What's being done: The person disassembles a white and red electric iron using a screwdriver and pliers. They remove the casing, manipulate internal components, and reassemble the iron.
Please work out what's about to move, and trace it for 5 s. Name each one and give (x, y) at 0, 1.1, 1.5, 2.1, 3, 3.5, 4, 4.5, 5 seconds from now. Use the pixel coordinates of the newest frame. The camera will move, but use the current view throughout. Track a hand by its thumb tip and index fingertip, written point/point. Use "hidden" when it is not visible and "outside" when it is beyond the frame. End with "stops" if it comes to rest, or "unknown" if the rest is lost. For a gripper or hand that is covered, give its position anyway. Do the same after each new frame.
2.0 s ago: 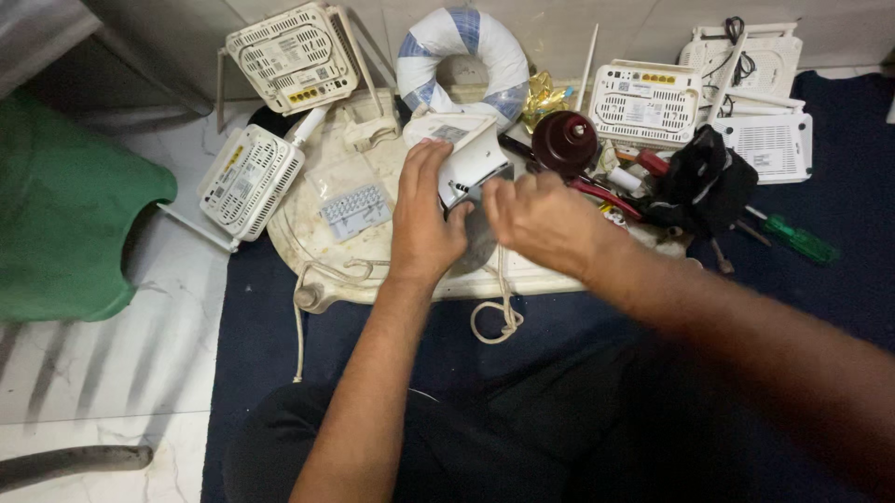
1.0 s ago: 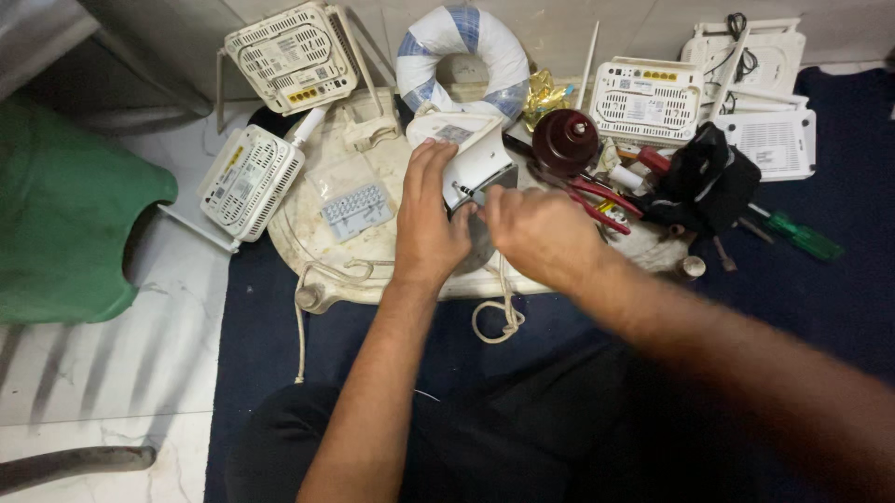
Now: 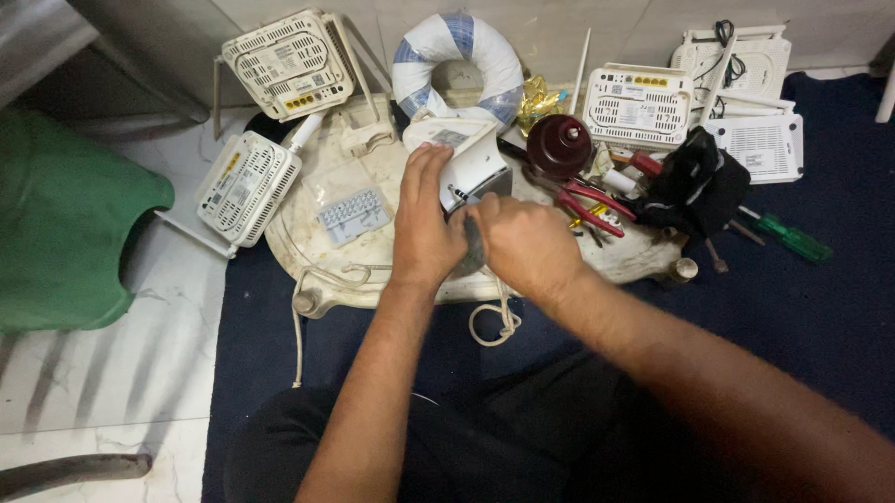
small lime-green screwdriver: (477, 204) (481, 199) (479, 201) (488, 212) (487, 207) (489, 205) (503, 214) (488, 202) (486, 196)
right hand: (478, 217)/(497, 223) (479, 209)/(503, 216) (506, 212)/(513, 204) (487, 196)/(484, 222) (484, 206)/(492, 219) (485, 214)/(502, 217) (481, 209)/(494, 213) (487, 208)/(505, 218) (510, 217)/(497, 184)

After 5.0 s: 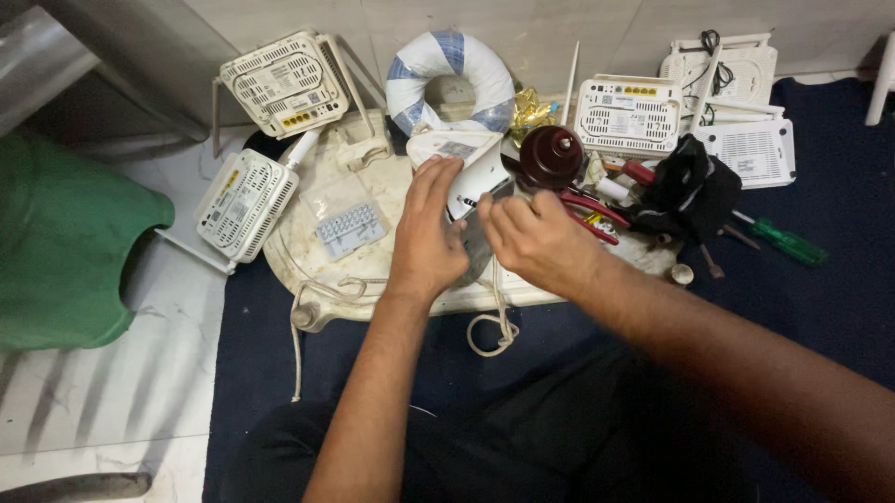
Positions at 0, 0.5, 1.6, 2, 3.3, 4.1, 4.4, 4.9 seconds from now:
white and red electric iron: (466, 198) (459, 200) (462, 193) (465, 184) (455, 242) (459, 261) (450, 258) (457, 267)
small lime-green screwdriver: (481, 207) (496, 227) (511, 203) (507, 195) (535, 229) (545, 213) (537, 213) (535, 210)
left hand: (456, 226)/(458, 163) (460, 228)/(449, 161) (455, 209)/(446, 157) (438, 145)/(443, 131) (500, 274)/(503, 214) (488, 310)/(479, 204) (478, 301)/(472, 207) (489, 314)/(471, 211)
right hand: (505, 227)/(492, 196) (491, 208)/(483, 228) (502, 200)/(507, 182) (514, 188)/(520, 175) (538, 208)/(550, 207) (546, 201)/(557, 185) (534, 207)/(550, 190) (531, 204)/(545, 186)

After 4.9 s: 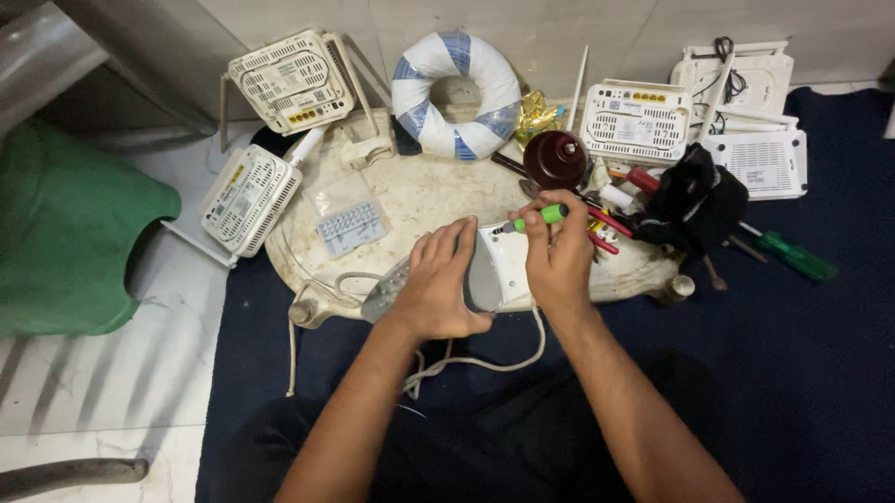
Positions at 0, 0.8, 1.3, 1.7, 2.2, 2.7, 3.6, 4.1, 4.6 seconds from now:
small lime-green screwdriver: (533, 219) (557, 222) (545, 226) hidden hidden hidden hidden hidden hidden
yellow tester screwdriver: (597, 228) (597, 228) (597, 228) (597, 228) (597, 228) (590, 225) (531, 203) (510, 201) (456, 189)
left hand: (484, 322)/(469, 217) (491, 269)/(462, 217) (494, 256)/(466, 210) (478, 245)/(475, 200) (485, 245)/(480, 206) (519, 315)/(527, 225) (510, 316)/(469, 204) (510, 271)/(478, 207) (489, 248)/(480, 207)
right hand: (530, 213)/(544, 195) (584, 218)/(572, 215) (535, 225)/(542, 216) (517, 212)/(505, 205) (560, 244)/(572, 240) (565, 250)/(581, 248) (519, 222)/(523, 214) (514, 223)/(521, 214) (492, 221)/(502, 208)

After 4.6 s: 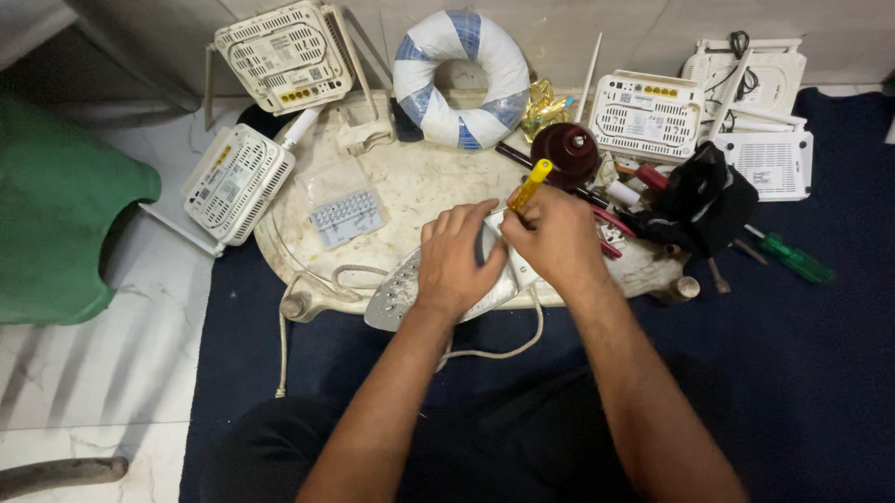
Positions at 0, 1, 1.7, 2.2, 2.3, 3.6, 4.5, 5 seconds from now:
white and red electric iron: (453, 275) (454, 286) (455, 285) (466, 264) (467, 267) (474, 264) (465, 248) (466, 254)
yellow tester screwdriver: (527, 189) hidden (507, 246) (556, 257) (563, 261) (578, 264) (534, 208) hidden
left hand: (502, 243)/(494, 198) (508, 242)/(504, 236) (503, 257)/(483, 237) (514, 294)/(517, 237) (515, 302)/(520, 237) (512, 307)/(489, 204) (510, 287)/(470, 188) (511, 291)/(490, 202)
right hand: (506, 214)/(517, 200) (490, 172)/(494, 169) (510, 242)/(549, 220) (545, 252)/(566, 253) (557, 247)/(572, 255) (570, 258)/(569, 248) (533, 198)/(545, 212) (534, 188)/(542, 187)

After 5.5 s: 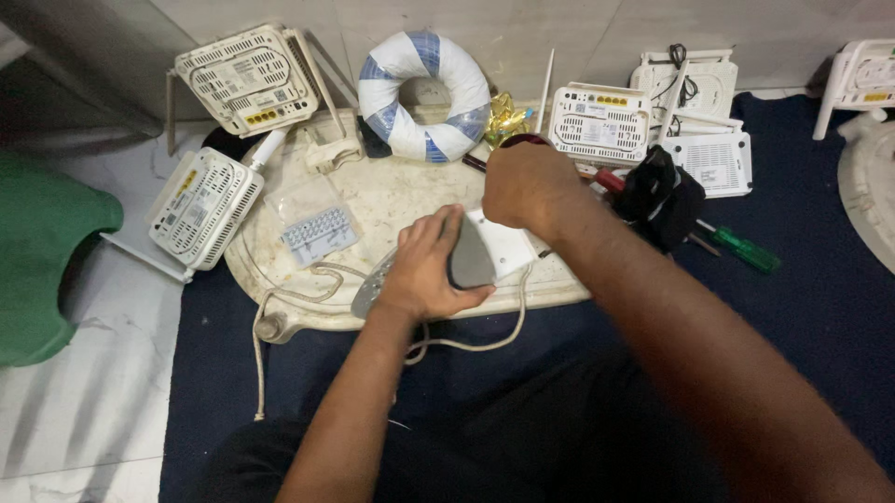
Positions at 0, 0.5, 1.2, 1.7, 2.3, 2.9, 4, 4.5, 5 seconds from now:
yellow tester screwdriver: hidden hidden (490, 216) hidden hidden (504, 176) (505, 185) (501, 189) (572, 160)
right hand: (497, 201)/(514, 195) (479, 210)/(499, 195) (502, 217)/(514, 207) (498, 212)/(498, 209) (512, 226)/(521, 220) (488, 147)/(497, 140) (495, 179)/(514, 171) (495, 188)/(494, 168) (587, 152)/(591, 137)

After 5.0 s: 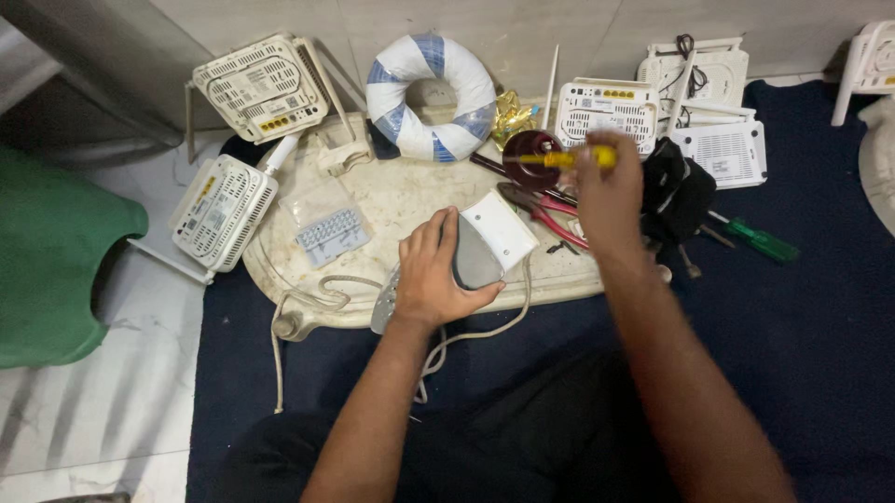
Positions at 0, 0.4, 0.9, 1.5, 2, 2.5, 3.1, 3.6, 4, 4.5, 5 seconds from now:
white and red electric iron: (454, 258) (454, 254) (461, 256) (462, 254) (461, 254) (462, 263) (471, 270) (450, 252) (426, 243) (423, 250) (422, 252)
yellow tester screwdriver: (568, 159) (556, 234) (541, 256) stops
large red-handled screwdriver: (614, 174) (614, 174) (614, 174) (614, 174) (614, 174) (614, 174) (614, 174) (606, 179) (590, 123) (658, 150) (550, 139)
left hand: (496, 289)/(449, 207) (499, 278)/(448, 202) (504, 281)/(475, 206) (508, 279)/(488, 211) (510, 277)/(496, 211) (548, 261)/(546, 195) (553, 252)/(566, 202) (532, 252)/(543, 233) (491, 231)/(483, 173) (473, 260)/(413, 189) (473, 271)/(414, 198)
right hand: (583, 151)/(587, 135) (553, 236)/(558, 226) (549, 229)/(558, 222) (539, 222)/(542, 214) (546, 209)/(534, 203) (543, 212)/(536, 203) (593, 194)/(601, 180) (601, 192)/(602, 168) (574, 131)/(598, 104) (723, 151)/(768, 103) (556, 122)/(606, 71)

